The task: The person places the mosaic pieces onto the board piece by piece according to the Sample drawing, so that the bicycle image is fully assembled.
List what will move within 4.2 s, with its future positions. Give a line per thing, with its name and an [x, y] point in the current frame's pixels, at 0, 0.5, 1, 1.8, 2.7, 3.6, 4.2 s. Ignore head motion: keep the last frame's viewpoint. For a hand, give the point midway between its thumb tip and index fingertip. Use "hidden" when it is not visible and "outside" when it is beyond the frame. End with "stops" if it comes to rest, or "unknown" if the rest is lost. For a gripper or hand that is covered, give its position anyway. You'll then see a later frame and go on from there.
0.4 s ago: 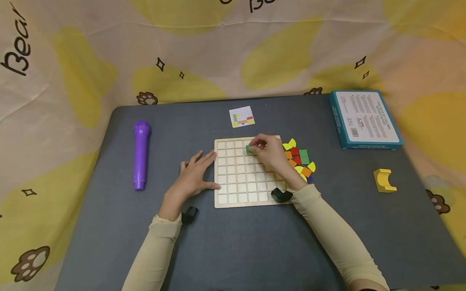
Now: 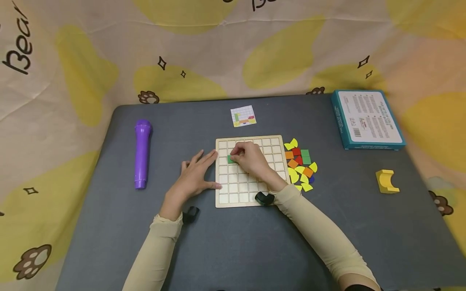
green square tile: [305, 153] [305, 153] [305, 153] [305, 153] [237, 163] [233, 169] [233, 169]
right hand: [228, 157] [239, 159] [296, 148] [305, 151] [236, 161] [257, 161] [305, 159]

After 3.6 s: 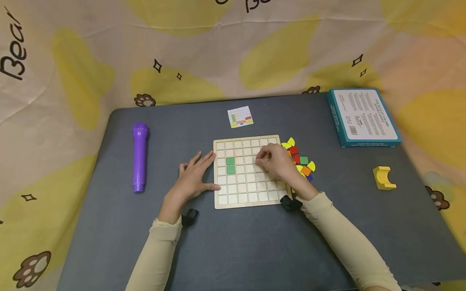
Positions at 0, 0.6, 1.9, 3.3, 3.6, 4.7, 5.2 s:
green square tile: [304, 160] [304, 160] [272, 157] [231, 179] stops
right hand: [255, 161] [302, 158] [270, 158] [240, 174] [269, 160] [291, 164] [291, 141]

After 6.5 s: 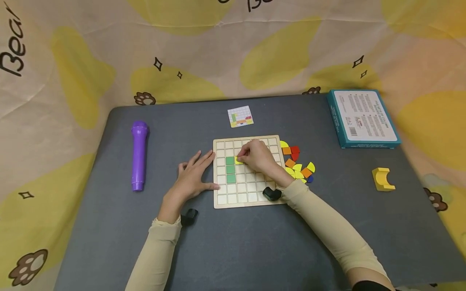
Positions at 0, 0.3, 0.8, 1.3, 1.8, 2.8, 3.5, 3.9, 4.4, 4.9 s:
yellow quarter-circle tile: [284, 144] [284, 144] [284, 144] [283, 144] [262, 151] [223, 190] stops
yellow quarter-circle tile: [297, 167] [297, 167] [297, 167] [297, 167] [297, 167] [297, 167] [297, 167] [297, 167] [290, 163] [243, 178]
right hand: [235, 160] [244, 157] [280, 150] [283, 145] [259, 151] [222, 186] [289, 168] [300, 168] [284, 164] [239, 180]

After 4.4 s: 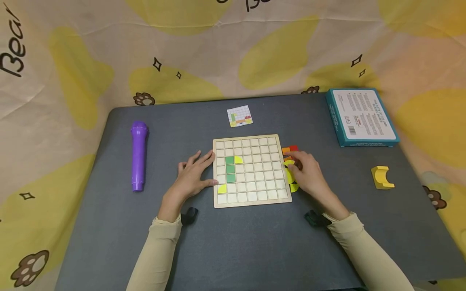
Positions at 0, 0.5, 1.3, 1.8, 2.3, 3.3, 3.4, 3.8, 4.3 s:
yellow quarter-circle tile: [289, 162] [242, 177] [231, 189] stops
yellow quarter-circle tile: [289, 171] [289, 171] [289, 171] [289, 171] [289, 171] [248, 176] [239, 181] [220, 195] [223, 197]
right hand: [283, 163] [238, 179] [227, 188] [257, 179] [289, 172] [244, 177] [235, 183] [216, 196] [222, 193]

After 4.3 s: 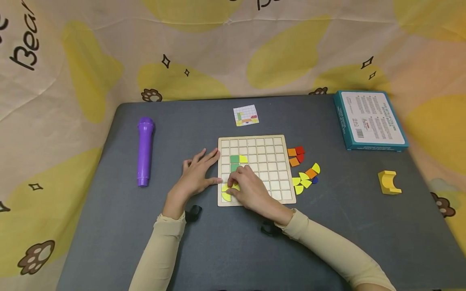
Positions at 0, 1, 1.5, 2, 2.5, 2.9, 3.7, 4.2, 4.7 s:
yellow quarter-circle tile: [296, 181] [296, 181] [296, 177] [261, 180] [239, 193] [235, 197] stops
right hand: [226, 192] [296, 181] [289, 177] [252, 180] [234, 196] [231, 197] [273, 189] [295, 192] [297, 193]

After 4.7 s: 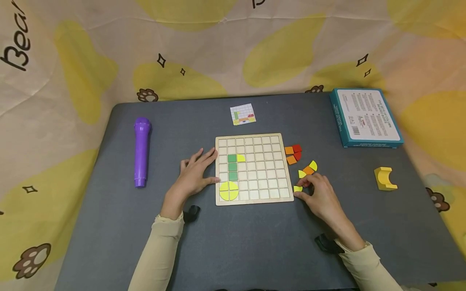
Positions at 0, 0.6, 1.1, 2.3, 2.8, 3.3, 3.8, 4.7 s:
orange square tile: [309, 171] [309, 171] [310, 171] [248, 180] [243, 185] stops
right hand: [295, 191] [296, 188] [302, 178] [248, 179] [241, 184] [271, 165] [288, 161] [289, 161]

